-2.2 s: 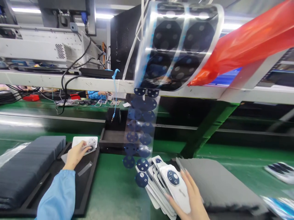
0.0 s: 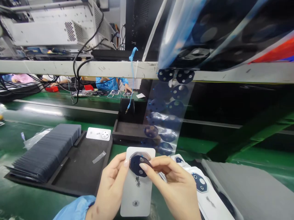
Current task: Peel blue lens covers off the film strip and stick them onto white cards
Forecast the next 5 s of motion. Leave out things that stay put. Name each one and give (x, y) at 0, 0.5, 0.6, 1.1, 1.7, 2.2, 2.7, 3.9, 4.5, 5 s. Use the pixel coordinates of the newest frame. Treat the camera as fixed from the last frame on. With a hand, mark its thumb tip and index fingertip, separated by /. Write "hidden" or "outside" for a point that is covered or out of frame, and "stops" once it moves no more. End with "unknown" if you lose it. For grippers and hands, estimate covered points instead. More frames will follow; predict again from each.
white card: (138, 182) (135, 182) (135, 182) (139, 182) (145, 188) (137, 179) (208, 198) outside stops
white card: (99, 134) (99, 134) (99, 134) (99, 134) (99, 134) (99, 134) (99, 134) (129, 163) (133, 165) (122, 163)
blue lens cover: (140, 166) (140, 166) (140, 166) (142, 164) (141, 164) (137, 158) (197, 173) (227, 203) stops
blue lens cover: (145, 157) (145, 157) (145, 157) (145, 157) (145, 157) (145, 157) (145, 157) (145, 157) (148, 157) (140, 169)
left hand: (130, 159)/(135, 150) (130, 160)/(135, 151) (130, 160)/(136, 151) (138, 168)/(138, 158) (141, 167)/(137, 157) (131, 158)/(133, 149) (105, 132)/(110, 129) (139, 146)/(139, 148) (142, 154)/(147, 154) (138, 150)/(142, 147)
right hand: (142, 164)/(148, 169) (143, 163)/(148, 170) (142, 164)/(148, 170) (142, 163)/(147, 168) (145, 153)/(144, 159) (134, 162)/(140, 152) (203, 165)/(196, 164) (147, 159)/(145, 145) (148, 157)/(143, 149) (149, 177)/(137, 177)

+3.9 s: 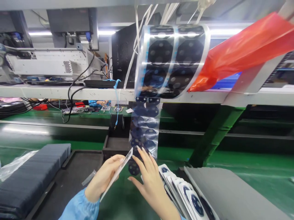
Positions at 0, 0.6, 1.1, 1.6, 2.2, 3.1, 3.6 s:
white card: (117, 174) (119, 174) (111, 174) (132, 179) (141, 188) stops
blue lens cover: (134, 167) (135, 168) (128, 179) (139, 182) (141, 174) stops
left hand: (126, 159)/(127, 160) (128, 165)/(133, 165) (125, 161)/(129, 159) (126, 165)/(126, 168) (132, 179)/(132, 175) (134, 181)/(133, 177) (134, 181)/(132, 176)
right hand: (135, 172)/(132, 157) (135, 168)/(130, 161) (135, 186)/(124, 186) (143, 177)/(147, 179) (143, 173)/(148, 175) (143, 174)/(148, 178) (143, 175)/(148, 179)

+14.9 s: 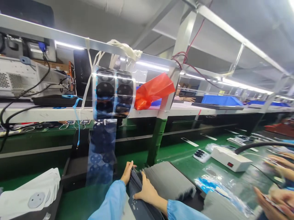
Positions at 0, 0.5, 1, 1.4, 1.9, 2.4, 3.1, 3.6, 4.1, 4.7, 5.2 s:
stack of dark cards: (140, 199) (123, 199) (112, 205) (115, 206) (114, 204) (113, 205) (113, 205) (113, 204) (115, 203) (113, 201) (115, 200)
left hand: (134, 163)/(134, 162) (111, 174)/(116, 179) (98, 192)/(102, 192) (102, 192)/(109, 189) outside/(109, 181) outside/(109, 184) outside/(108, 182) outside/(107, 181) outside/(106, 180) (113, 219)/(108, 180) (114, 214)/(108, 178)
right hand: (135, 189)/(138, 177) (129, 218)/(123, 179) outside/(111, 187) outside/(112, 187) outside/(112, 189) outside/(116, 191) (129, 218)/(111, 186) (122, 198)/(116, 197) (125, 197)/(121, 201) (117, 212)/(115, 185) (122, 199)/(123, 178)

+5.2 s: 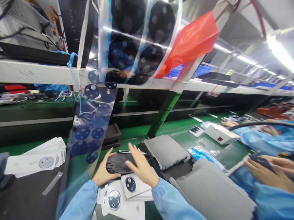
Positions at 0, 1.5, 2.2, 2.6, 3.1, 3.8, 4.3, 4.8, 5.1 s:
stack of dark cards: (120, 164) (126, 162) (125, 161) (124, 163) (127, 162) (126, 164) stops
left hand: (119, 174)/(113, 147) (118, 174)/(112, 149) (118, 172)/(111, 148) (118, 175)/(111, 148) (117, 173)/(113, 149) (120, 175)/(113, 151) (122, 175)/(113, 151) (121, 174)/(113, 151) (116, 178)/(118, 157)
right hand: (126, 163)/(127, 147) (130, 149)/(130, 146) (127, 149)/(129, 148) (127, 151)/(128, 150) (139, 147)/(137, 147) (138, 151)/(135, 150) (139, 153)/(136, 152) (140, 152)/(137, 150) (140, 151)/(137, 149)

